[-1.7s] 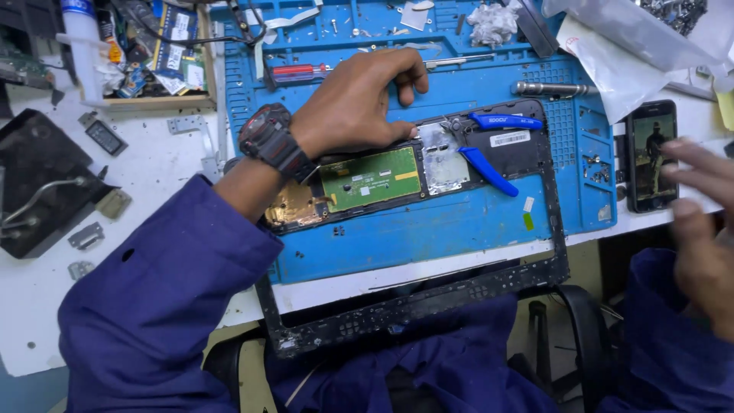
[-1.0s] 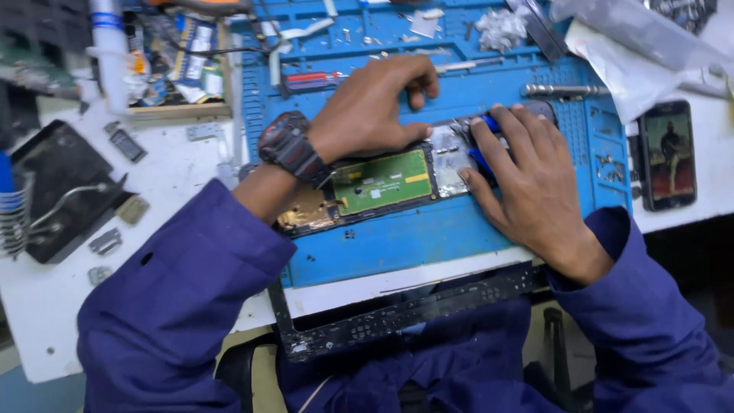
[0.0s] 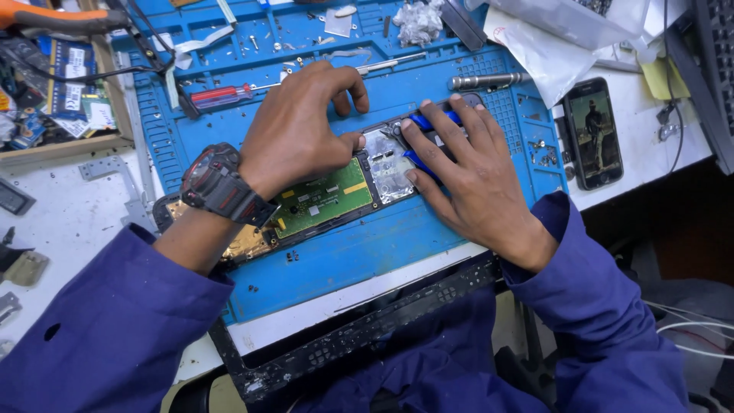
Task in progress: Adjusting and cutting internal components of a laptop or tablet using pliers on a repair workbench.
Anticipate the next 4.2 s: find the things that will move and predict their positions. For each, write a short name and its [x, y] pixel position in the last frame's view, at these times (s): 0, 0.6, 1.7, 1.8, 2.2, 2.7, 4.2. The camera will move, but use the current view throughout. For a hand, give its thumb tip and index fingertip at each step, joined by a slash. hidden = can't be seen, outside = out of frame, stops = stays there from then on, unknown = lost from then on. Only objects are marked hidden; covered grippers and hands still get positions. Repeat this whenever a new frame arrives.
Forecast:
blue-handled cutting pliers: [420, 139] [436, 155] [426, 162] [426, 160] [422, 161] [405, 164] [403, 153]
right hand: [408, 173]/[405, 124] [431, 175]/[423, 134] [419, 161]/[411, 140] [417, 154]/[411, 137] [411, 165]/[405, 141] [389, 191]/[380, 157] [395, 169]/[384, 146]

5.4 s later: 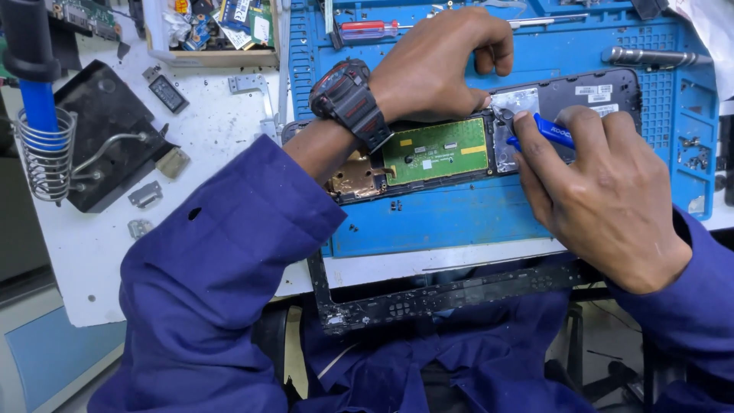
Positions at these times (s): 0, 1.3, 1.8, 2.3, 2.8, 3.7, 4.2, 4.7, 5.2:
blue-handled cutting pliers: [539, 131] [545, 121] [538, 132] [543, 129] [554, 139] [584, 135] [595, 129] [572, 128] [567, 133]
left hand: [492, 100]/[501, 70] [482, 97]/[499, 72] [485, 99]/[501, 73] [488, 94]/[500, 76] [511, 98]/[502, 74] [500, 97]/[508, 71] [499, 95]/[510, 87] [493, 88]/[503, 74] [495, 88]/[507, 82]
right hand: [520, 155]/[523, 114] [531, 143]/[529, 108] [531, 154]/[525, 114] [524, 150]/[525, 111] [529, 158]/[538, 127] [550, 171]/[580, 107] [587, 177]/[613, 108] [560, 172]/[585, 108] [557, 156]/[567, 97]

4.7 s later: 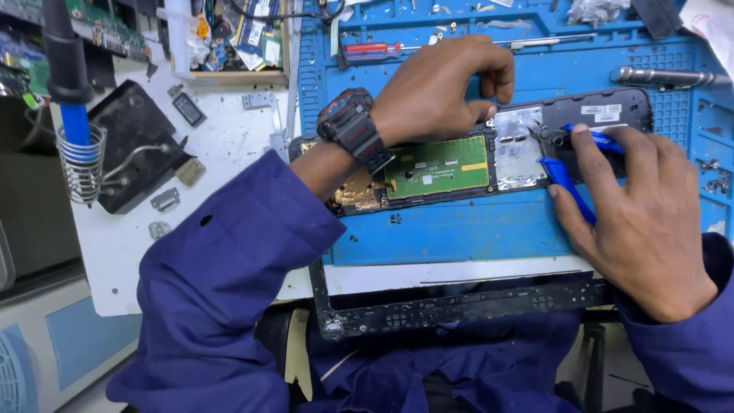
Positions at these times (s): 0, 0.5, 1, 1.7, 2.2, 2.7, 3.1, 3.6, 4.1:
blue-handled cutting pliers: [568, 151] [560, 158] [520, 149] [524, 147] [522, 147] [518, 142] [537, 150] [537, 156] [525, 164]
left hand: [492, 109]/[500, 97] [494, 109]/[505, 104] [488, 98]/[500, 114] [474, 102]/[491, 116] [480, 102]/[493, 115] [485, 102]/[491, 115] [498, 111]/[499, 117] [496, 119]/[500, 117] [498, 116]/[508, 116]
right hand: [556, 194]/[580, 132] [550, 180]/[560, 122] [512, 165]/[511, 120] [514, 171]/[521, 122] [515, 168]/[519, 124] [505, 162]/[506, 121] [524, 170]/[530, 127] [529, 169]/[528, 129] [533, 157]/[529, 171]

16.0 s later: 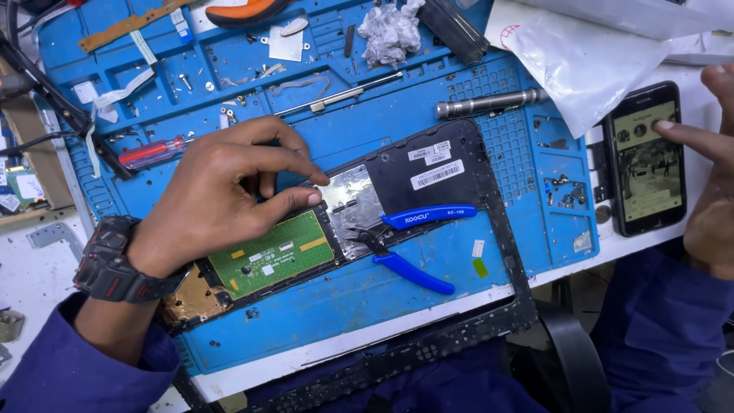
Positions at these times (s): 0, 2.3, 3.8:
right hand: outside/[666, 126] [710, 183]/[645, 182] [717, 188]/[645, 143]

